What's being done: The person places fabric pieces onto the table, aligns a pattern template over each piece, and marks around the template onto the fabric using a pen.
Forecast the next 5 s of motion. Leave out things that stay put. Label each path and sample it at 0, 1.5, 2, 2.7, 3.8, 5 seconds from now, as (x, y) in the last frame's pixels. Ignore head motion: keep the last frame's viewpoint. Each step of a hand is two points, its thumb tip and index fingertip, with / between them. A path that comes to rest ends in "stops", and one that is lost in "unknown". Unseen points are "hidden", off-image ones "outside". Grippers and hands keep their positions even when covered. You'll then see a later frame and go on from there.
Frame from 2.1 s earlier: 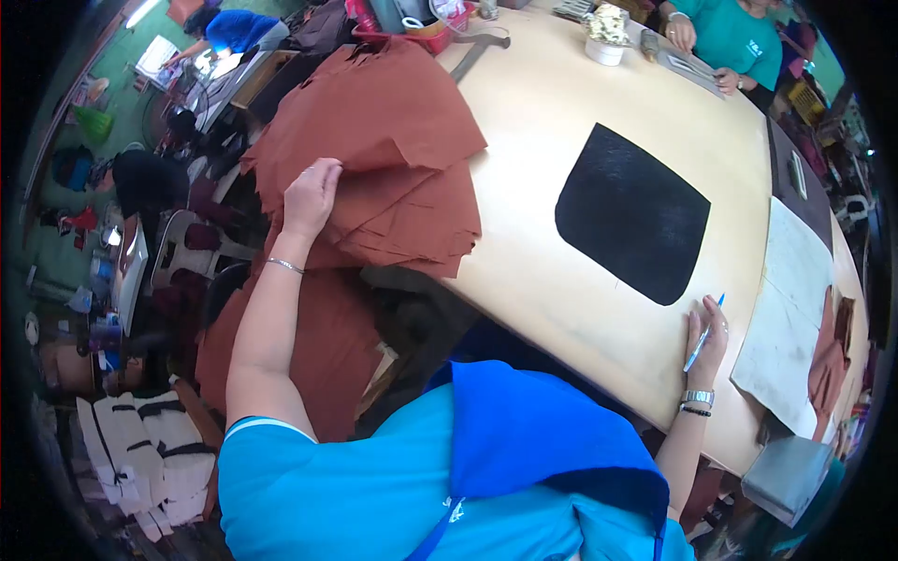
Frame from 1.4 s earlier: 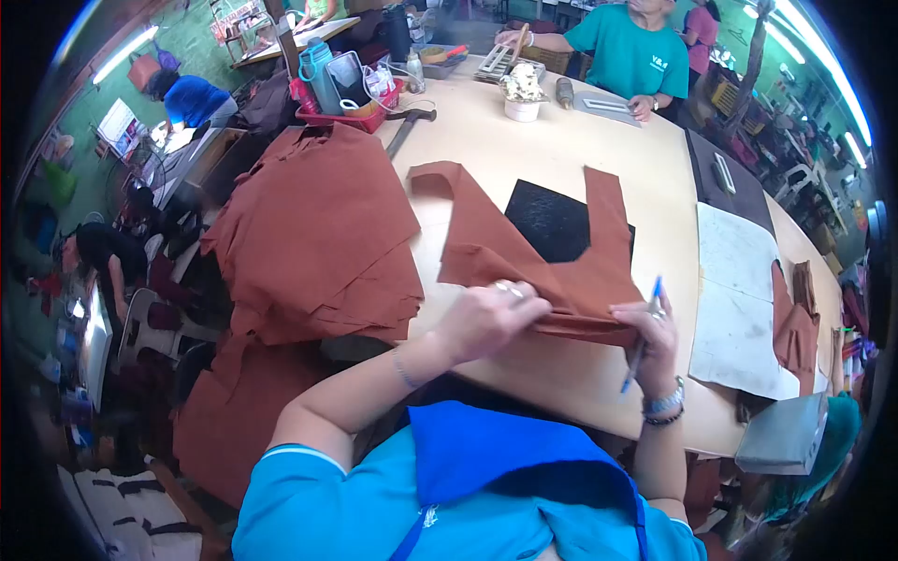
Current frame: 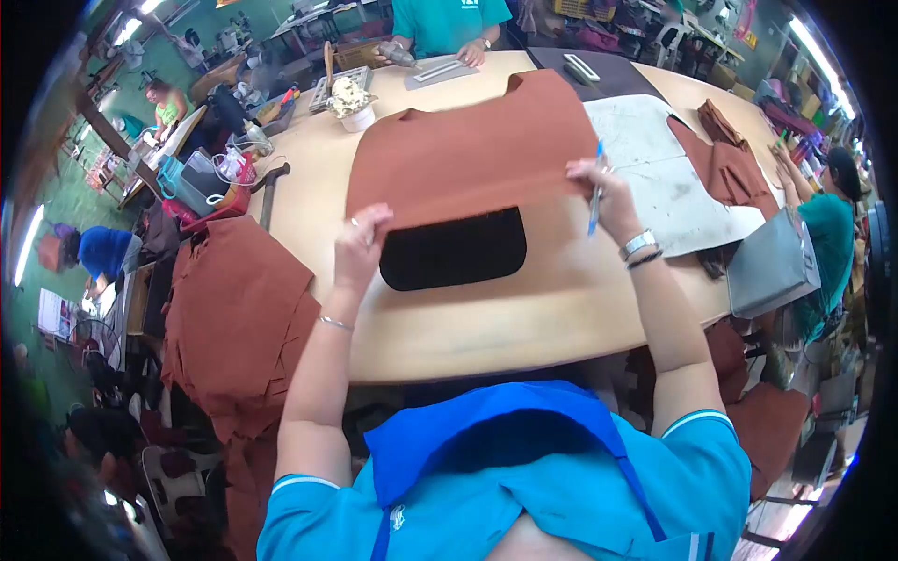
rust-brown U-shaped fabric piece: (470, 154) (489, 349) stops
white pattern template: (659, 175) (656, 140) (512, 142) (488, 272) stops
blue ballpoint pen: (596, 187) hidden (707, 121) (623, 255) (621, 247) (635, 259)
left hand: (382, 223)/(387, 214) (417, 349)/(404, 339) (391, 222)/(433, 217) (382, 279)/(364, 261) (380, 278)/(362, 261) (379, 271)/(360, 252)
right hand: (582, 181)/(571, 174) (698, 144)/(702, 140) (620, 75)/(597, 85) (593, 256)/(607, 233) (597, 253)/(610, 235) (610, 244)/(615, 232)

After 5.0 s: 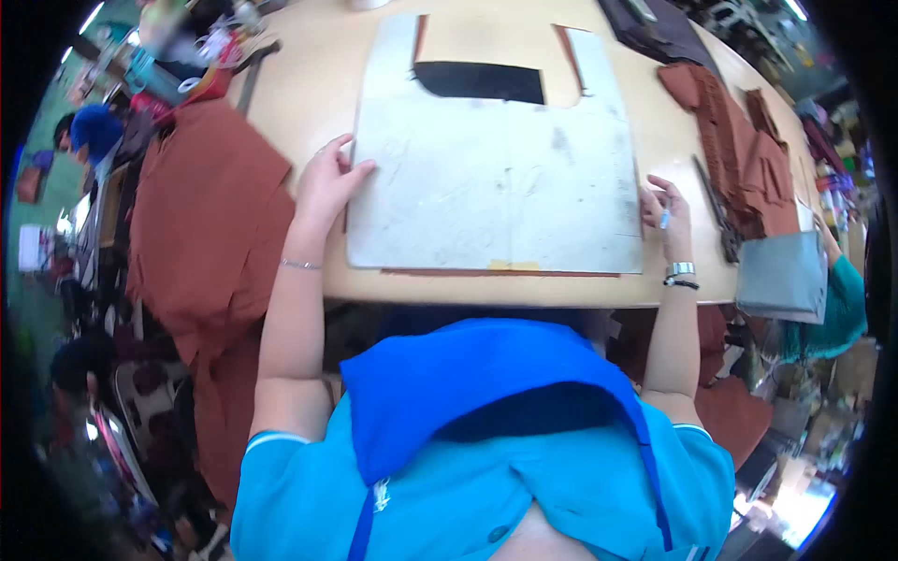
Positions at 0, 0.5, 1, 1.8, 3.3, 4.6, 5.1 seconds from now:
white pattern template: (494, 182) (502, 192) (500, 202) stops
blue ballpoint pen: (665, 215) (636, 160) (562, 104) (550, 98) (548, 69) (634, 106) (644, 111)
left hand: (372, 165)/(352, 141) (487, 124)/(488, 96) (486, 128)/(486, 100) (456, 135)/(439, 104) (457, 138)/(431, 98) (475, 125)/(459, 92) (277, 222)/(523, 206)
right hand: (644, 190)/(649, 178) (633, 132)/(610, 127) (533, 99)/(532, 97) (522, 93)/(522, 90) (520, 64)/(521, 63) (613, 96)/(613, 96) (621, 100)/(620, 98)

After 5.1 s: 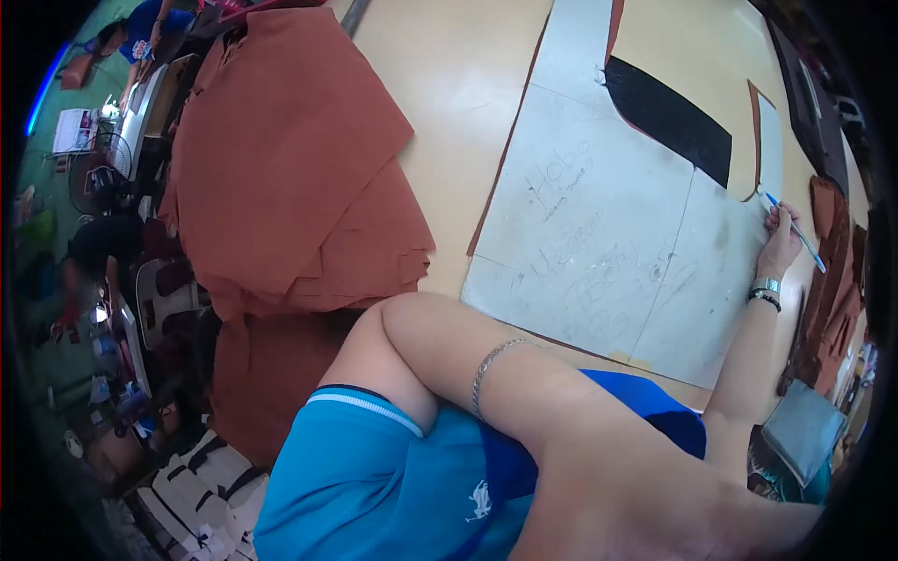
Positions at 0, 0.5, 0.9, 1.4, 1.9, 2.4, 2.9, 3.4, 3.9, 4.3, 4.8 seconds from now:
rust-brown U-shaped fabric piece: (484, 217) (484, 217) (484, 217) (484, 217) (484, 217) (484, 217) (484, 217) (603, 244) (217, 382) (266, 499) (266, 499)
rust-brown U-shaped fabric piece: (288, 147) (288, 147) (288, 147) (288, 147) (288, 147) (288, 147) (288, 147) (288, 147) (288, 147) (288, 147) (263, 125)
white pattern template: (624, 238) (624, 238) (624, 238) (624, 238) (630, 237) (625, 249) (770, 235) (815, 273) stops
blue ballpoint pen: (794, 231) (795, 233) (795, 231) (791, 224) (786, 295) (771, 350) (796, 445) (779, 332) (748, 307) stops
right hand: (781, 207)/(780, 203) (781, 206)/(780, 202) (781, 205)/(779, 200) (781, 201)/(777, 195) (793, 266)/(786, 260) (766, 323)/(772, 313) (822, 404)/(828, 389) (779, 311)/(794, 294) (738, 287)/(753, 268) (738, 287)/(755, 268) (740, 292)/(758, 275)

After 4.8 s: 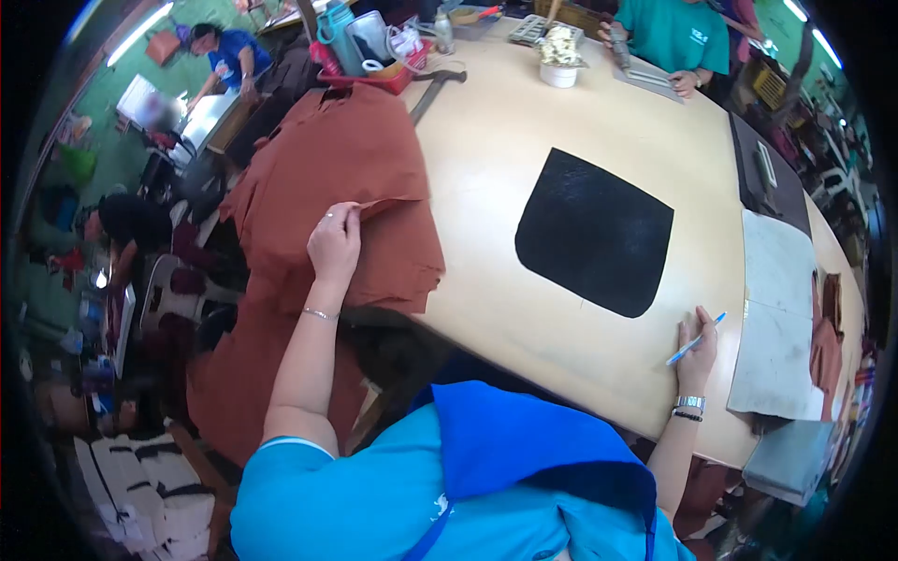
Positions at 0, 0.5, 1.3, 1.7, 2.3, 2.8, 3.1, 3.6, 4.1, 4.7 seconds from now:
rust-brown U-shaped fabric piece: (337, 168) (352, 143) (601, 265) (608, 302) (658, 172) (663, 187) (621, 241) (598, 289) (568, 365) (568, 365)
white pattern template: (775, 316) (775, 316) (775, 316) (775, 316) (775, 316) (775, 316) (775, 316) (775, 316) (772, 315) (817, 246)
blue ballpoint pen: (696, 339) (696, 339) (694, 326) (755, 393) (786, 194) (740, 306) (697, 353) (679, 412) (767, 414) hidden
left hand: (356, 210)/(354, 205) (394, 181)/(385, 186) (559, 299)/(575, 290) (485, 237)/(491, 227) (566, 67)/(575, 66) (548, 180)/(565, 176) (535, 247)/(537, 242) (503, 304)/(503, 295) (501, 302)/(501, 259) (558, 256)/(557, 212)
right hand: (686, 326)/(701, 308) (685, 327)/(702, 310) (687, 315)/(688, 300) (742, 372)/(747, 356) (782, 192)/(776, 179) (738, 295)/(740, 279) (690, 342)/(693, 328) (670, 393)/(679, 381) (775, 394)/(771, 410) unknown

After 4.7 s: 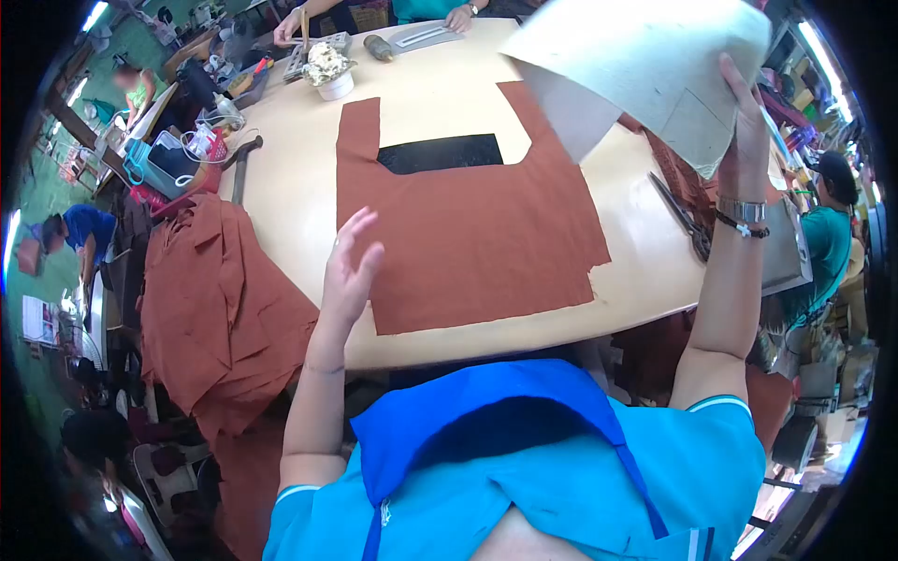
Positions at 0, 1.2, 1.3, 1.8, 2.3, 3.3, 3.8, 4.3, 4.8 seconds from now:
white pattern template: (645, 70) (473, 238) (473, 237) (472, 233) (471, 240) (473, 237) (469, 243) stops
blue ballpoint pen: hidden (614, 232) (613, 231) (607, 223) (619, 231) (623, 233) (560, 181) (497, 164) (494, 164)
left hand: (385, 249)/(369, 211) (363, 245)/(337, 223) (363, 244)/(336, 223) (361, 247)/(336, 225) (350, 244)/(335, 226) (352, 239)/(332, 220) (444, 189)/(441, 168) (442, 192)/(435, 171) (429, 202)/(416, 179)
right hand: (726, 60)/(712, 47) (584, 233)/(598, 209) (583, 231)/(597, 208) (583, 230)/(596, 208) (593, 229)/(600, 215) (597, 222)/(603, 210) (536, 167)/(531, 163) (472, 166)/(476, 167) (470, 164)/(474, 167)

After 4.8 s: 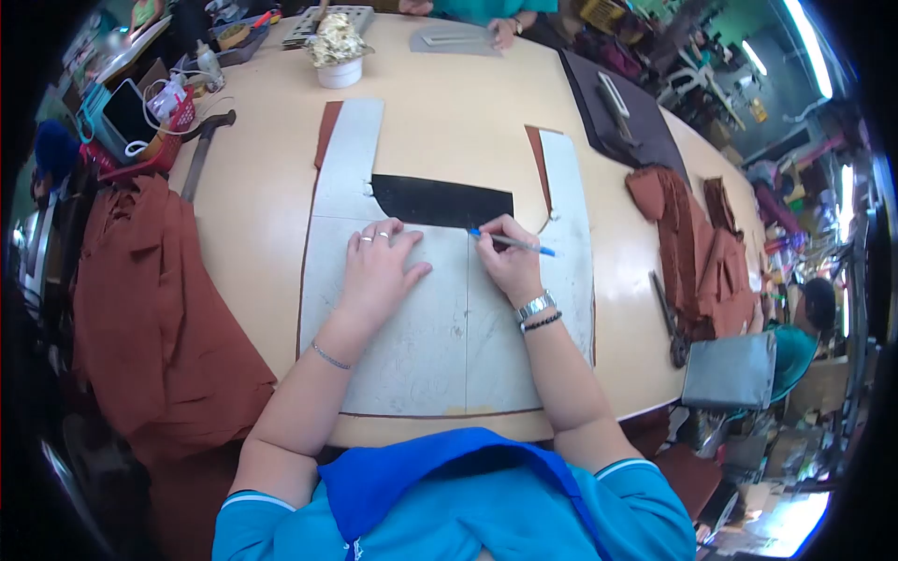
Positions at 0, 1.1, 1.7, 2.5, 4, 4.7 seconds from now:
rust-brown U-shaped fabric piece: (185, 505) (185, 505) (185, 505) (185, 505) (185, 505) (154, 465)
rust-brown U-shaped fabric piece: (536, 154) (536, 154) (536, 154) (536, 154) (448, 292) hidden
white pattern template: (456, 316) (456, 316) (456, 316) (454, 312) (647, 255) (647, 255)
blue ballpoint pen: (511, 241) (414, 188) (595, 229) (617, 294) (653, 336) (558, 314)
left hand: (423, 267)/(414, 235) (423, 269)/(393, 216) unknown
right hand: (483, 234)/(486, 237) (384, 195)/(385, 192) (570, 221)/(571, 223) (605, 269)/(601, 263) (638, 321)/(674, 305) (534, 305)/(547, 278)

